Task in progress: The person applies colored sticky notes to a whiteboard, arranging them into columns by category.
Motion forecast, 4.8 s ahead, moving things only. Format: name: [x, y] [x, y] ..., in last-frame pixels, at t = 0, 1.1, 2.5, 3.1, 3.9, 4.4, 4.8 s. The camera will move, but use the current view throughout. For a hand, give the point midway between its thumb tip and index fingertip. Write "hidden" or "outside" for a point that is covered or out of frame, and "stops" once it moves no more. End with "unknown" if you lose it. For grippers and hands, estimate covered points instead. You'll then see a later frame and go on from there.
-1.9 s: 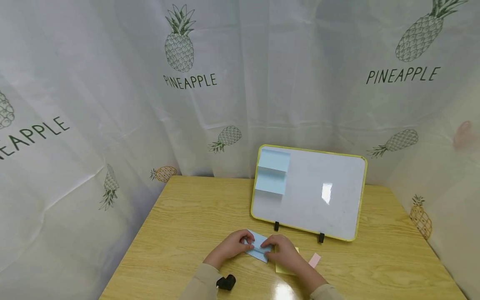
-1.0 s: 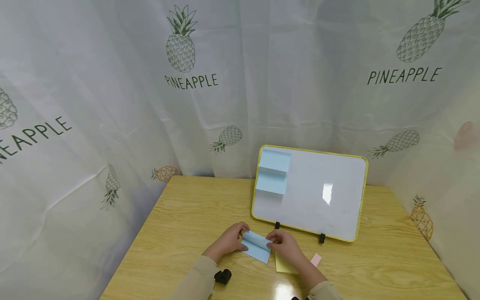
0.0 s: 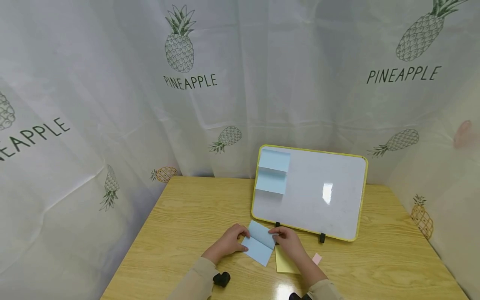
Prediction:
blue sticky note: [262, 233] [262, 230] [264, 226] [268, 224] [272, 221] [269, 218] [266, 215]
left hand: [249, 249] [252, 248] [252, 248] [251, 250] [246, 246] [247, 227] [255, 213]
right hand: [273, 239] [272, 231] [276, 220] [280, 217] [288, 219] [287, 219] [281, 218]

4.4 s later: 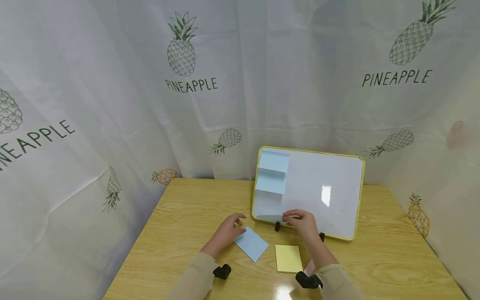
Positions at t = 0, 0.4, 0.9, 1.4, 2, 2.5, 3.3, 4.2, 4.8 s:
blue sticky note: [269, 217] [266, 214] [268, 206] [268, 205] [268, 205] [268, 205] [269, 205] [273, 205] [268, 202]
left hand: [247, 228] [255, 213] [259, 208] [259, 204] [259, 203] [259, 202] [263, 203] [273, 205] [281, 207]
right hand: [286, 219] [280, 217] [281, 216] [281, 213] [280, 212] [281, 213] [286, 227] [291, 250] [290, 260]

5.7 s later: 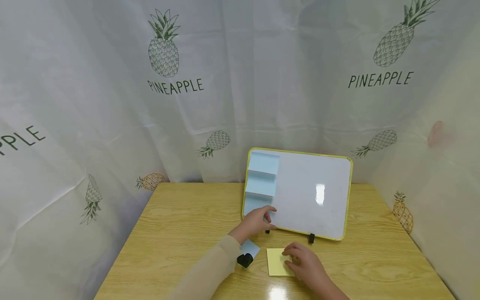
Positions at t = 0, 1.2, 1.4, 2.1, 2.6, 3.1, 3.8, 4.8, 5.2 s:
yellow sticky note: [278, 262] [278, 262] [278, 262] [278, 262] [278, 264] [280, 260] [280, 255] [280, 244] [282, 240]
left hand: [279, 223] [257, 254] [262, 256] [273, 269] [272, 271] [273, 269] stops
right hand: [286, 265] [274, 272] [275, 278] [275, 279] [277, 277] [279, 270] [283, 254] [287, 241] [290, 236]

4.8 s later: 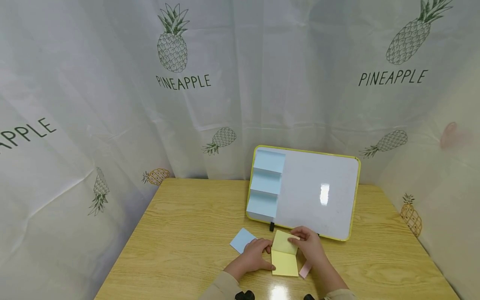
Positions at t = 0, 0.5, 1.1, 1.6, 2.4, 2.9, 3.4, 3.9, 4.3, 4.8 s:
yellow sticky note: [285, 242] [286, 238] [288, 234] [290, 222] [296, 189] [298, 173] [298, 167] stops
left hand: [277, 263] [277, 265] [278, 263] [281, 255] [288, 205] [284, 173] [286, 164] [292, 165] stops
right hand: [291, 240] [295, 235] [297, 231] [300, 223] [308, 197] [308, 181] [306, 174] [305, 174] [310, 172] [310, 172]

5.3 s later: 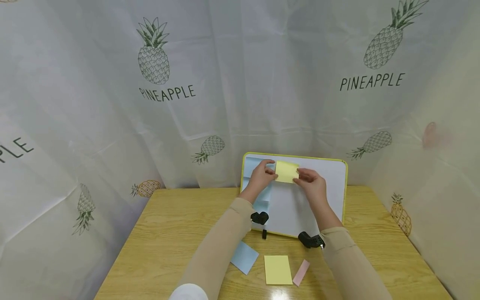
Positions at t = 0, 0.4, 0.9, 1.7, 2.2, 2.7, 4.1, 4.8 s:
left hand: [279, 169] [280, 170] [280, 171] [281, 170] [282, 169] [286, 171] [303, 176] [301, 208]
right hand: [299, 176] [299, 176] [299, 176] [298, 177] [300, 178] [304, 189] [317, 238] [313, 248]

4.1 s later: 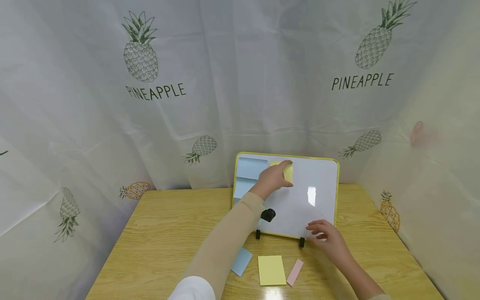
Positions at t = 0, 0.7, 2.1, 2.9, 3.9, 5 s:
yellow sticky note: [271, 270] [271, 270] [271, 270] [271, 270] [270, 271] [270, 257]
left hand: [295, 176] [294, 208] [269, 272] [269, 285] [267, 282] [266, 271]
right hand: [310, 238] [306, 248] [280, 282] [276, 289] [277, 283] [279, 258]

